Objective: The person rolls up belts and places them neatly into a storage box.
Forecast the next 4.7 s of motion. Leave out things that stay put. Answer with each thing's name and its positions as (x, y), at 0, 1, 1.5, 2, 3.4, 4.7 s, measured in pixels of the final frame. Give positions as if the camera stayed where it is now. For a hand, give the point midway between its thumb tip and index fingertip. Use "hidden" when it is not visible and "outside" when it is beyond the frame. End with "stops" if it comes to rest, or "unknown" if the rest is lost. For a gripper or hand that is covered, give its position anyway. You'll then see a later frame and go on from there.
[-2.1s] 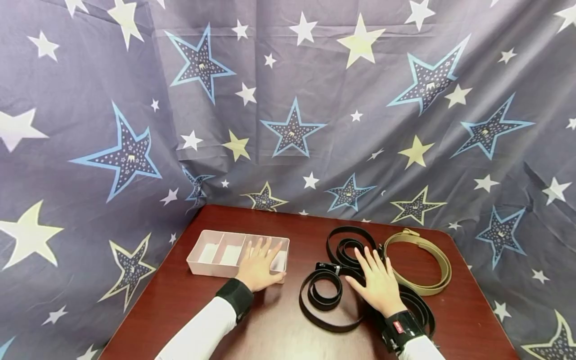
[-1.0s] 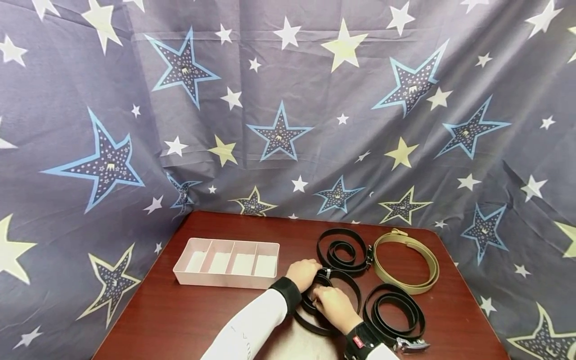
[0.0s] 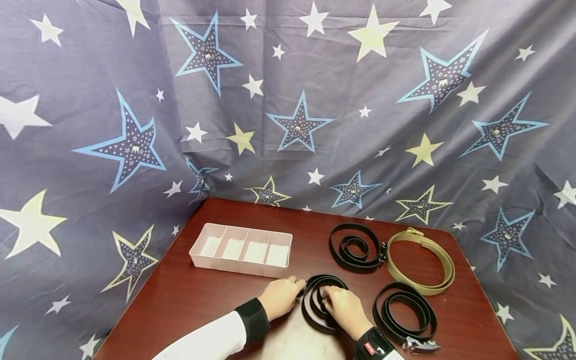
left hand: (288, 291) (306, 297) (306, 294) (299, 297) (328, 291) (310, 325)
right hand: (314, 299) (306, 304) (300, 318) (335, 341) (303, 310) (311, 306)

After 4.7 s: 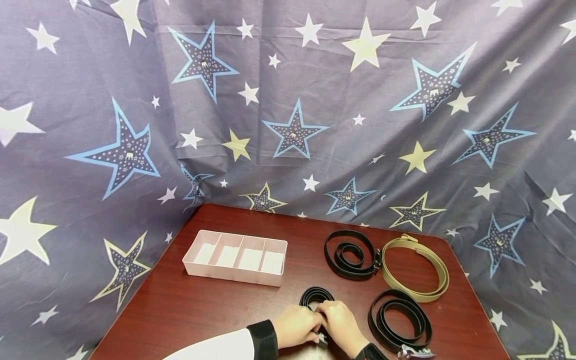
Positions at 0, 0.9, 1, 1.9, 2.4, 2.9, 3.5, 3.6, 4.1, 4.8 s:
black belt with small buckle: (317, 305) (317, 312) (317, 314) (303, 296) (314, 324) (310, 320) (305, 324) (305, 323) (328, 315) (317, 311)
left hand: (305, 333) (304, 313) (304, 311) (291, 293) (300, 324) (303, 304) (304, 295) (306, 295) (292, 288) (297, 335)

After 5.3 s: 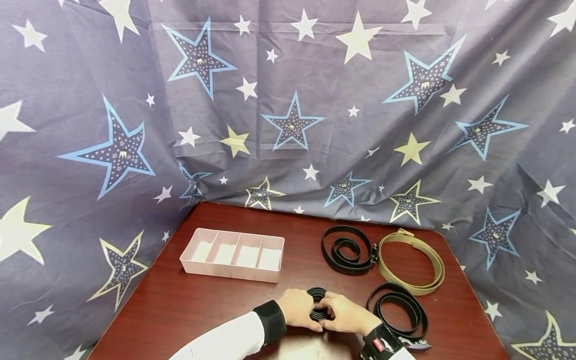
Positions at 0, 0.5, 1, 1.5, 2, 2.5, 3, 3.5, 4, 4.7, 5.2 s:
black belt with small buckle: (318, 305) (316, 312) (316, 309) (320, 305) (308, 292) (315, 315) (312, 312) (311, 311) (309, 313) (309, 320) (314, 335)
left hand: (302, 320) (306, 307) (307, 307) (305, 299) (296, 287) (301, 313) (301, 299) (305, 298) (301, 295) (307, 288) (305, 269)
right hand: (306, 312) (311, 313) (306, 322) (296, 338) (330, 344) (329, 295) (307, 303) (307, 307) (303, 309) (302, 317) (310, 337)

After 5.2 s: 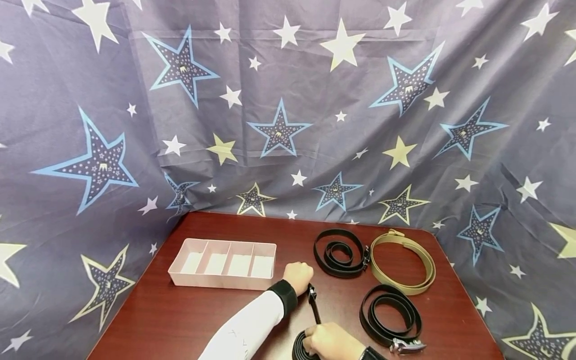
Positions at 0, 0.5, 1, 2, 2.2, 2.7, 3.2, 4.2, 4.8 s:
black belt with small buckle: (305, 346) (314, 318) (312, 317) (313, 319) (313, 320) (312, 328) (312, 327) (318, 320) (309, 298)
left hand: (295, 277) (283, 300) unknown
right hand: (301, 349) (311, 317) (309, 315) (306, 315) (305, 321) (306, 330) (305, 332) (291, 343) unknown

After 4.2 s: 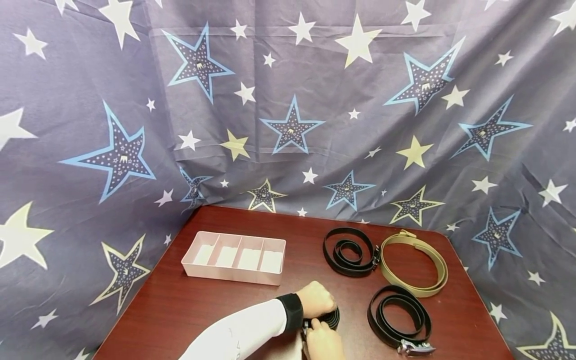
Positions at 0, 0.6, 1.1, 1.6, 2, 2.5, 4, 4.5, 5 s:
black belt with small buckle: (326, 317) (317, 295) (313, 310) (317, 311) (319, 310) (318, 310) (266, 251) (276, 256) (275, 250)
left hand: (316, 303) (308, 284) (300, 297) (304, 304) (307, 319) (306, 316) (257, 242) (264, 252) (277, 253)

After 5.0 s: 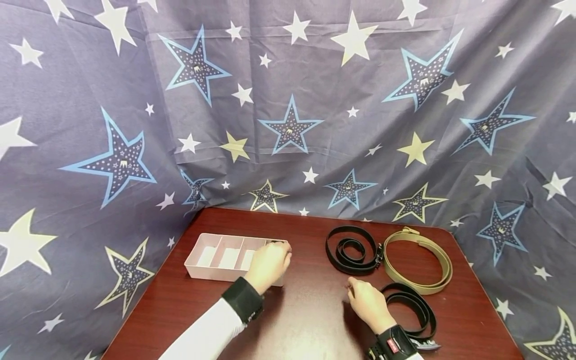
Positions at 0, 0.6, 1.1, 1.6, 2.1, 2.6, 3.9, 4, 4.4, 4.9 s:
black belt with large silver buckle: (408, 314) (408, 314) (397, 310) (326, 300) (319, 302) (321, 303) (321, 303) (320, 302) (319, 302) (317, 308)
left hand: (278, 253) (281, 298) (279, 298) (279, 298) (281, 294) (288, 295) (288, 294) (289, 292) (297, 287) (297, 290)
right hand: (337, 288) (344, 301) (361, 301) (298, 298) (325, 293) (336, 300) (337, 299) (336, 298) (313, 327) (320, 340)

